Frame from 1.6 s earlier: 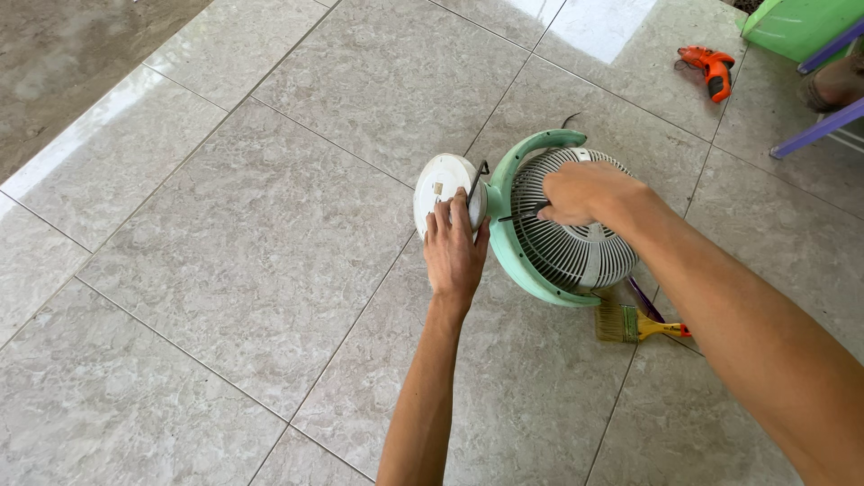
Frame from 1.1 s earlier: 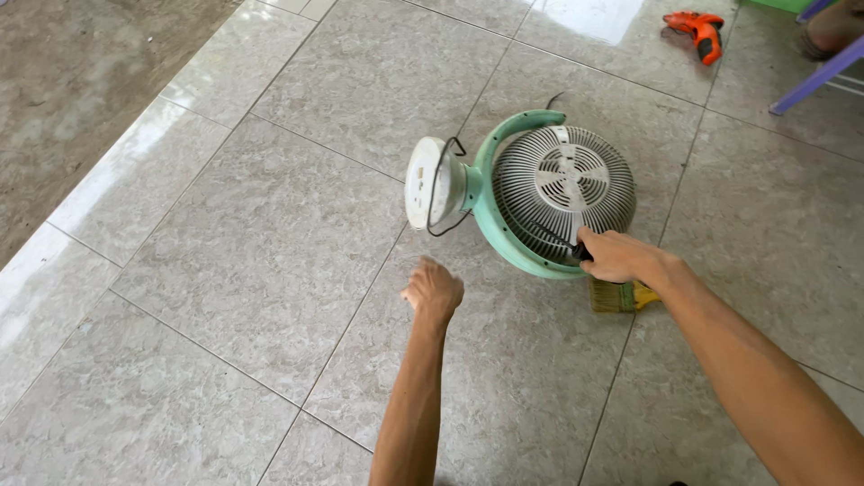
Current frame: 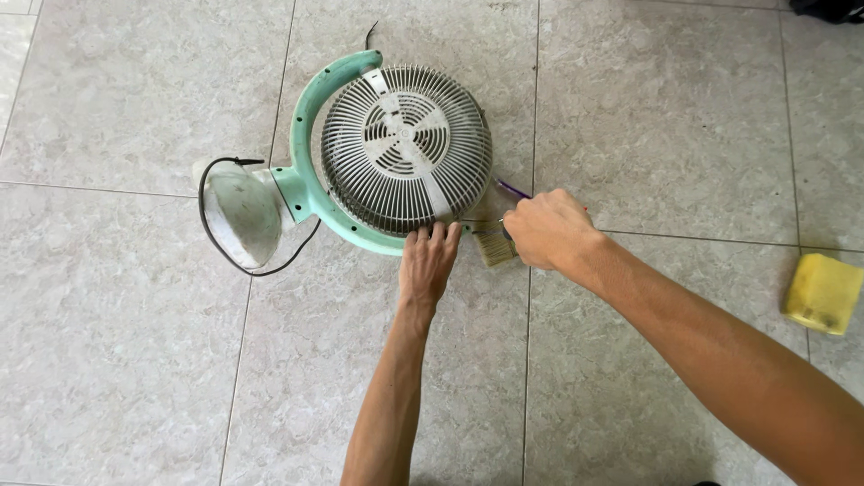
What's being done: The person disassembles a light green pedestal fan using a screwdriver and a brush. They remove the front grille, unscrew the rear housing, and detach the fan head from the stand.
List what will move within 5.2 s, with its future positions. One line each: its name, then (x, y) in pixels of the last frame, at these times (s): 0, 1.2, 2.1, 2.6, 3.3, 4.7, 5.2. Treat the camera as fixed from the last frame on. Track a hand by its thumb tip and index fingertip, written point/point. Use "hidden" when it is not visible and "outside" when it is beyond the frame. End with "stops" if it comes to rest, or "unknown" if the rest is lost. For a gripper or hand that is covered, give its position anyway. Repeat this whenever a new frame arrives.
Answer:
black-handled screwdriver: (504, 223) (465, 220) (475, 220) (476, 217) (479, 217) (482, 215) (498, 206)
left hand: (436, 247)/(447, 229) (439, 244)/(452, 228) (439, 242)/(454, 226) (439, 243)/(451, 228) (438, 240)/(453, 223) (416, 254)/(429, 228) (416, 244)/(423, 237)
right hand: (534, 237)/(533, 233) (494, 227)/(496, 226) (502, 222)/(500, 214) (509, 219)/(511, 217) (497, 219)/(500, 211) (490, 219)/(499, 202) (506, 217)/(516, 193)

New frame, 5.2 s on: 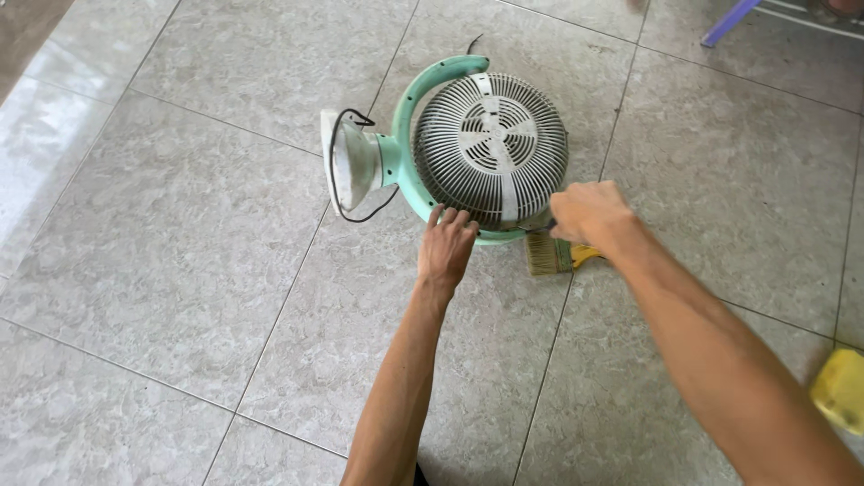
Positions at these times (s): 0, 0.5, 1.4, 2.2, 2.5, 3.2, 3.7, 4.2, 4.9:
black-handled screwdriver: (549, 224) (552, 216) (528, 217) (565, 206) (589, 211) (558, 232) (552, 239) (539, 238) (534, 242)
left hand: (463, 237)/(472, 232) (466, 237)/(475, 237) (479, 227)/(480, 224) (511, 211)/(510, 227) (542, 215)/(539, 214) (511, 238)/(514, 226) (519, 241)/(516, 229) (515, 236)/(517, 229) (512, 243)/(517, 233)
right hand: (554, 236)/(569, 217) (554, 229)/(563, 218) (514, 222)/(524, 225) (542, 212)/(546, 218) (561, 219)/(561, 227) (559, 251)/(555, 232) (555, 258)/(552, 233) (549, 251)/(550, 230) (542, 260)/(540, 235)

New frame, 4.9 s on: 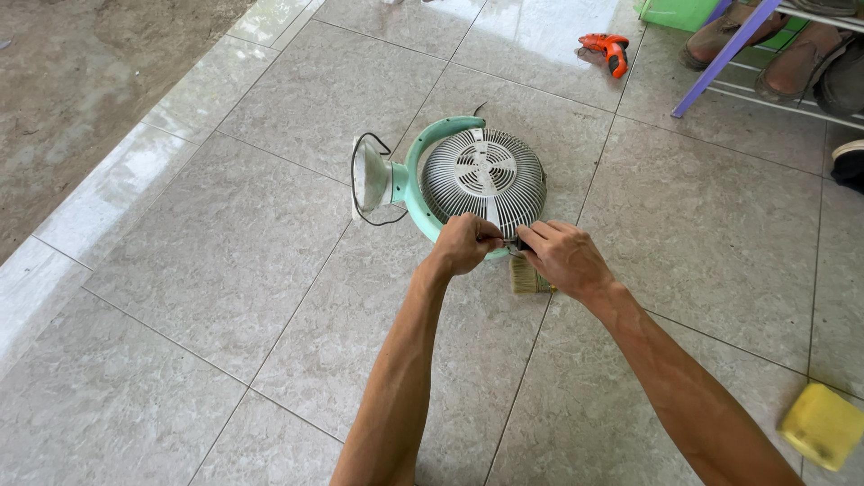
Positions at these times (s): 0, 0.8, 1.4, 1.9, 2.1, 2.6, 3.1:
black-handled screwdriver: (517, 243) (519, 250) (504, 251) (482, 249) hidden hidden hidden
left hand: (499, 244)/(504, 237) (460, 246)/(459, 241) (454, 251)/(465, 248) stops
right hand: (522, 256)/(521, 236) (522, 257)/(524, 249) (518, 276)/(499, 254) (502, 258)/(496, 259) (490, 252)/(484, 250) (485, 259)/(488, 262) (488, 249)/(492, 259)

